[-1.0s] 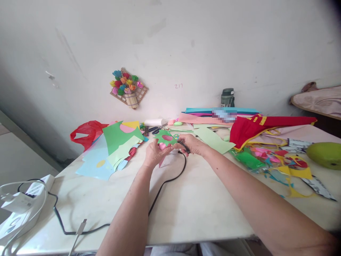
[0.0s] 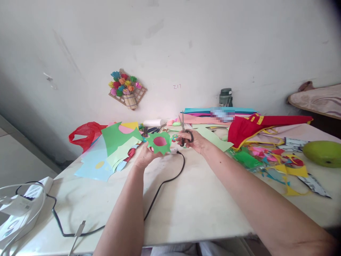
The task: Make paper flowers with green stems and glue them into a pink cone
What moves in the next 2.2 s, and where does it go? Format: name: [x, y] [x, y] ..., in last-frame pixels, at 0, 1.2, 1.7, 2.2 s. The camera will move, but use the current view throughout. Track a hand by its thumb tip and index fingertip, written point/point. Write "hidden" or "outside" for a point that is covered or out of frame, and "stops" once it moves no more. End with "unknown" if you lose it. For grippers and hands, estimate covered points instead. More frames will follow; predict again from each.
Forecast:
pink paper cone with green jagged collar: [159, 142] [159, 138] [152, 138] [156, 139]
black-handled scissors: [184, 134] [177, 133] [175, 135] [173, 137]
left hand: [165, 150]/[161, 146] [163, 146]/[160, 139] [153, 145]/[151, 137] [155, 145]/[152, 137]
right hand: [178, 134]/[180, 134] [172, 140]/[169, 132] [168, 139]/[169, 132] [167, 143]/[169, 132]

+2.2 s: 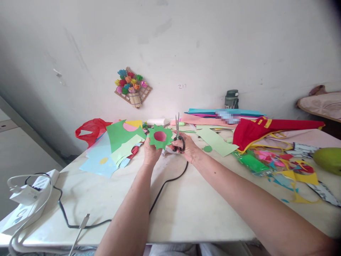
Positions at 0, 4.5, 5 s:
pink paper cone with green jagged collar: [160, 137] [153, 139] [154, 139]
black-handled scissors: [178, 137] [177, 149] [178, 148]
right hand: [172, 142]/[173, 131] [171, 155]/[175, 154] [172, 155]/[175, 152]

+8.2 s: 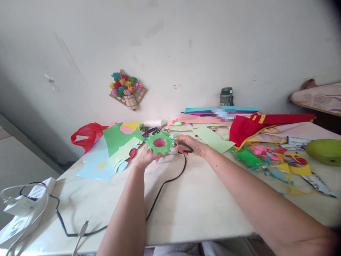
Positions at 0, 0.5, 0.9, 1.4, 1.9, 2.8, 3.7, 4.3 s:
left hand: [165, 152]/[163, 151] [168, 150]/[164, 150] [168, 149]/[167, 145] [169, 148]/[166, 147] [169, 148]/[164, 149] [166, 150]/[159, 153] stops

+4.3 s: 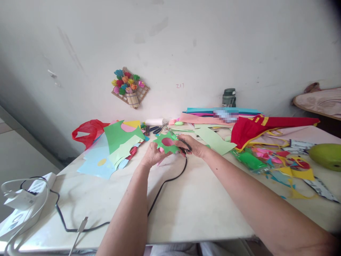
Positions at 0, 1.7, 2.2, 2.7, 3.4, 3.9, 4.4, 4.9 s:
pink paper cone with green jagged collar: [167, 143] [165, 142] hidden hidden [162, 137] [161, 137] [164, 138] [161, 137]
black-handled scissors: [183, 143] [192, 138] [193, 142] [195, 143] [198, 144] stops
left hand: [171, 151]/[162, 151] [162, 147]/[160, 143] unknown
right hand: [173, 143]/[178, 148] [183, 140]/[189, 140] [190, 143]/[191, 143] [172, 137]/[176, 141] [173, 136]/[176, 139] [168, 143]/[168, 147] [164, 145]/[165, 148] [169, 140]/[171, 146]

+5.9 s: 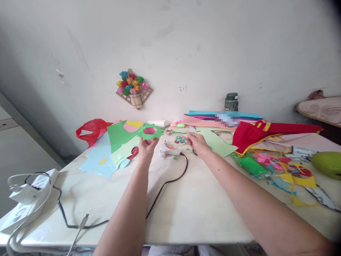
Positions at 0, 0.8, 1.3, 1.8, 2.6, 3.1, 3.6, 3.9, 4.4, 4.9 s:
pink paper cone with green jagged collar: [158, 136] [150, 134] [158, 136] [167, 140] [171, 143] [168, 142] [167, 140] [162, 138] [157, 138] [158, 137]
right hand: [185, 133]/[186, 141] [183, 145]/[180, 146] [196, 140]/[197, 140] [183, 133]/[182, 126] [168, 143]/[164, 135] [177, 137]/[177, 123] [177, 136]/[174, 123] [179, 133]/[174, 131] [162, 160]/[162, 147] [164, 152]/[164, 153]

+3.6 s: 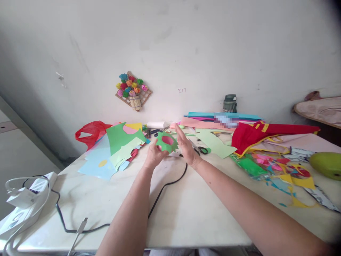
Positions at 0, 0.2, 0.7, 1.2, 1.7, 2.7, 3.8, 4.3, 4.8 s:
pink paper cone with green jagged collar: [167, 142] [161, 140] [156, 140] [158, 139] [158, 140] [167, 142] hidden [130, 136] [123, 140]
left hand: [169, 150]/[165, 144] [170, 146]/[161, 145] [162, 137]/[161, 136] [158, 137]/[161, 137] [164, 141]/[162, 136] [169, 151]/[166, 145] unknown
right hand: [176, 138]/[173, 125] [178, 134]/[174, 133] [162, 162]/[161, 148] [163, 153]/[164, 155] [166, 154]/[167, 153] [169, 140]/[170, 127] [171, 145]/[176, 132] [174, 144]/[176, 136] [175, 146]/[176, 138]

